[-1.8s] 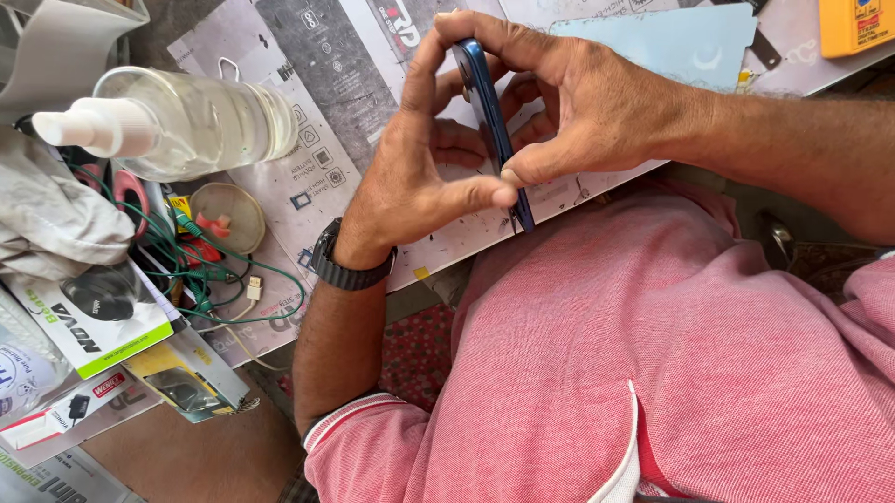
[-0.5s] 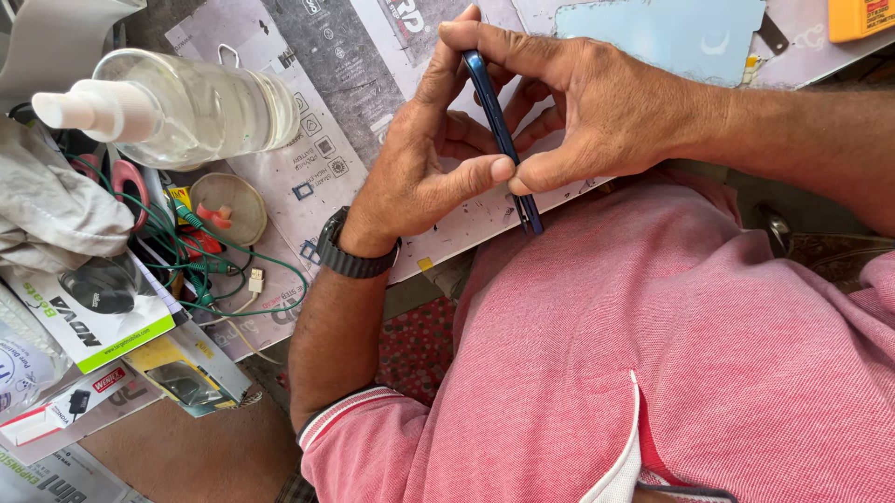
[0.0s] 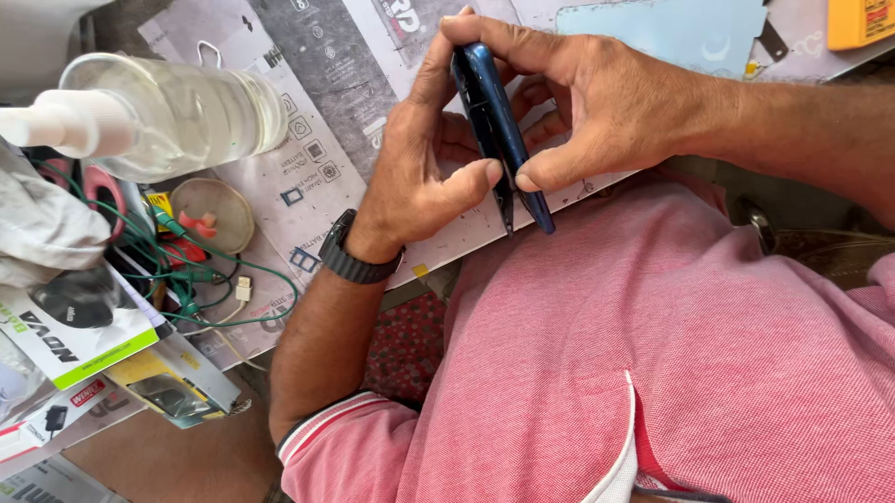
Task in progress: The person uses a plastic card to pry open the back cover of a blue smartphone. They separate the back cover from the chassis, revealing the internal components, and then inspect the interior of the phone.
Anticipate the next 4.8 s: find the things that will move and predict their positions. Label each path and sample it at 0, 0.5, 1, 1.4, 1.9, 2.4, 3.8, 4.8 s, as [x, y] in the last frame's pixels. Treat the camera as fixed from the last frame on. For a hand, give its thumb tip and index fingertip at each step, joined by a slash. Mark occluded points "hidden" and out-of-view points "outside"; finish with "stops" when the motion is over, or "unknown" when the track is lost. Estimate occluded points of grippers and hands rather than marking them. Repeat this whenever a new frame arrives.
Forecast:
blue smartphone body: [509, 134] [509, 126] [527, 139] [526, 134] [536, 135] [532, 136] [518, 149] [525, 158]
blue phone back cover: [485, 140] [487, 133] [494, 143] [486, 139] [494, 140] [493, 142] [457, 153] [260, 287]
left hand: [494, 168]/[447, 19] [499, 163]/[444, 13] [494, 161]/[480, 93] [479, 161]/[474, 84] [487, 168]/[475, 96] [483, 169]/[473, 91] [446, 203]/[436, 38] [213, 265]/[210, 232]
right hand: [523, 177]/[447, 27] [531, 183]/[457, 35] [543, 172]/[509, 138] [551, 167]/[513, 112] [567, 168]/[528, 124] [557, 173]/[531, 123] [550, 211]/[468, 32] [535, 124]/[471, 109]

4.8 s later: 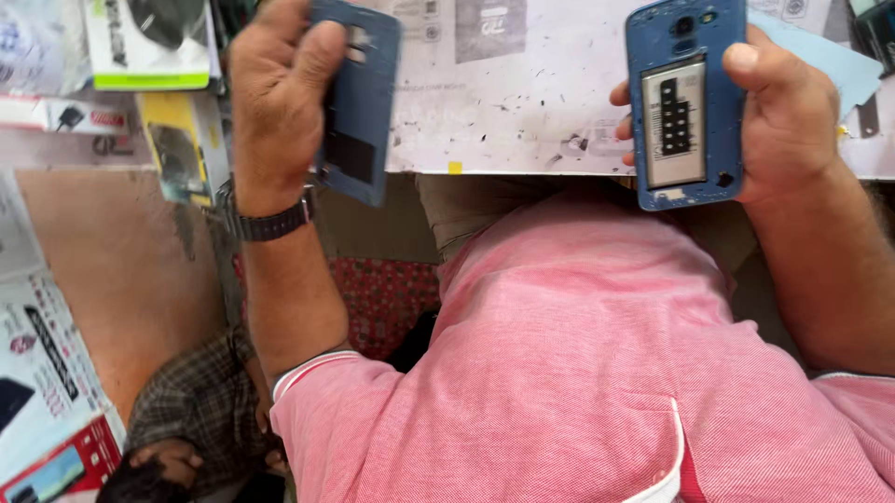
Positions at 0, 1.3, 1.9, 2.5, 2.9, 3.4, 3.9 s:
blue smartphone body: [687, 101] [651, 113] [696, 94] [684, 55] [681, 33] [689, 36] [703, 26]
blue phone back cover: [354, 101] hidden [409, 93] stops
right hand: [747, 54]/[651, 39] [705, 69]/[623, 70] [752, 38]/[652, 44] [734, 20]/outside [733, 1]/outside outside outside

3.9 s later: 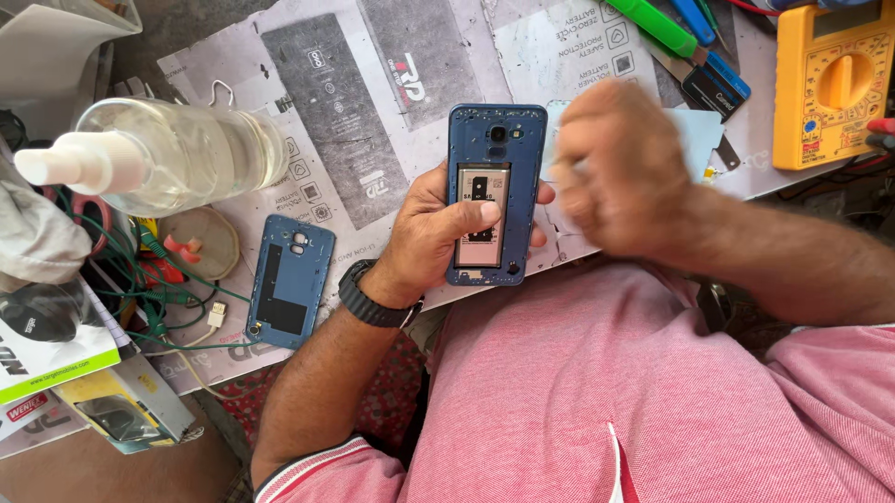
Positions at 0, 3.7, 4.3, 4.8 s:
blue smartphone body: [494, 194] [511, 197] [519, 196] [517, 204]
left hand: [489, 207]/[517, 170] [423, 155]/[538, 155] [428, 161]/[545, 165] [439, 160]/[545, 170]
right hand: [555, 157]/[570, 149] [590, 151]/[584, 134] [577, 153]/[550, 115] [575, 172]/[547, 118]

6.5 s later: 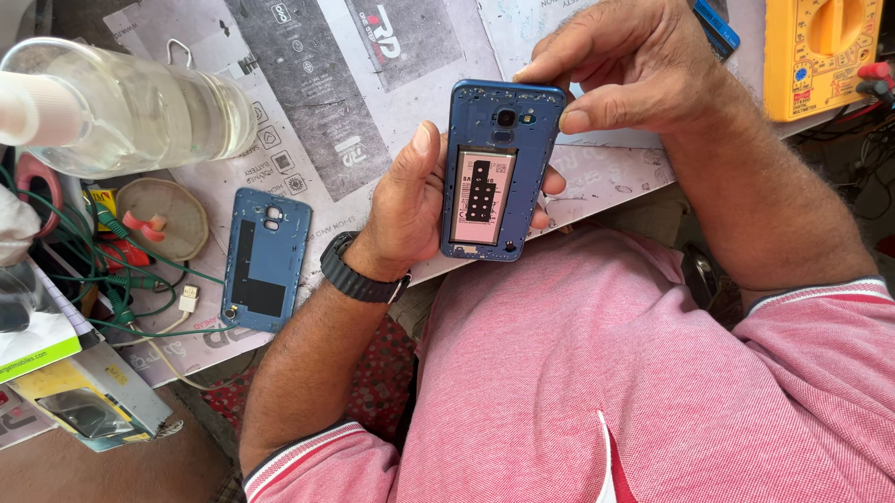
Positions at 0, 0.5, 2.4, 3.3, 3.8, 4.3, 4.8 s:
blue smartphone body: [501, 170] [500, 171] [492, 159] [472, 152] [478, 154] [466, 163] [469, 157]
left hand: [414, 124]/[531, 134] [418, 123]/[534, 133] [477, 186]/[515, 121] [464, 177]/[479, 84] [474, 183]/[484, 90] [412, 132]/[482, 110] [381, 120]/[484, 99]
right hand: [571, 125]/[539, 79] [571, 127]/[538, 83] [506, 125]/[520, 76] [495, 164]/[506, 159] [479, 143]/[483, 134] unknown

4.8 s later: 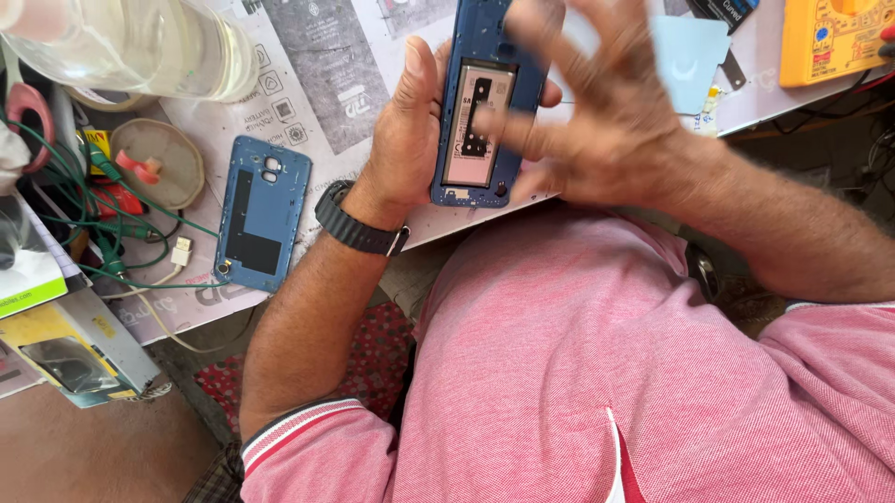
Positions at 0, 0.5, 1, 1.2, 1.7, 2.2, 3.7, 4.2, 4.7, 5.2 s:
blue smartphone body: [489, 98] [496, 95] [492, 96] [491, 93] [497, 92] [497, 96] [490, 114] [497, 106] [503, 114] [510, 105]
left hand: [403, 48]/[507, 40] [394, 41]/[503, 32] [386, 38]/[511, 31] [386, 34]/[513, 33] [394, 34]/[519, 39] [397, 39]/[519, 34] [401, 27]/[521, 80] [426, 34]/[526, 70] [473, 71]/[510, 46] [495, 94]/[498, 36]
right hand: [519, 200]/[484, 118] [511, 223]/[472, 162] [523, 152]/[535, 45] [514, 137]/[544, 23] [513, 138]/[551, 25] [513, 133]/[558, 17] unknown

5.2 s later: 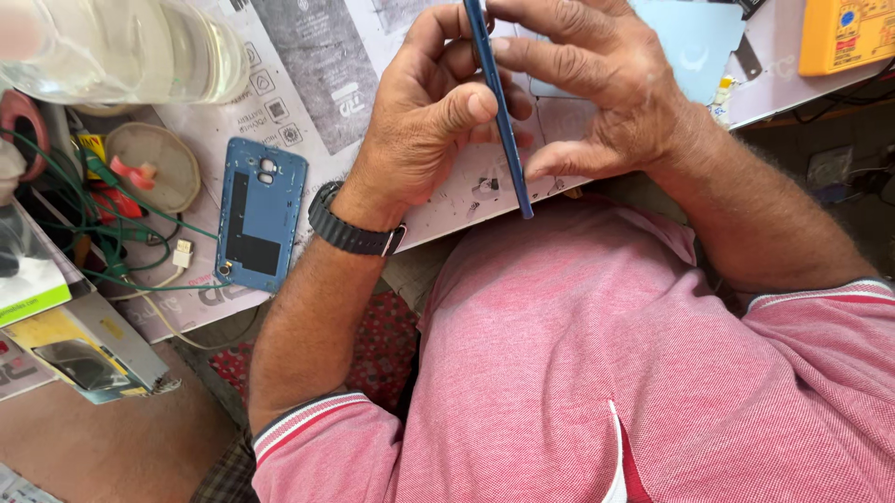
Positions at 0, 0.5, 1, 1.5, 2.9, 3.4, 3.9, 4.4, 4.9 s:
blue smartphone body: [501, 109] [504, 100] [508, 96] [485, 67] [548, 107] [549, 112] stops
left hand: [483, 101]/[487, 33] [487, 91]/[481, 21] [482, 85]/[471, 29] [474, 74]/[443, 31] [485, 109]/[450, 108] [491, 124]/[453, 117] [489, 124]/[456, 125] [494, 124]/[468, 122] [506, 114]/[463, 117]
right hand: [521, 182]/[499, 46] [538, 183]/[505, 50] [545, 171]/[507, 57] [509, 128]/outside [581, 175]/[461, 48] [584, 178]/[462, 71] [582, 182]/[461, 64] [581, 181]/[465, 68] [586, 176]/[464, 70]

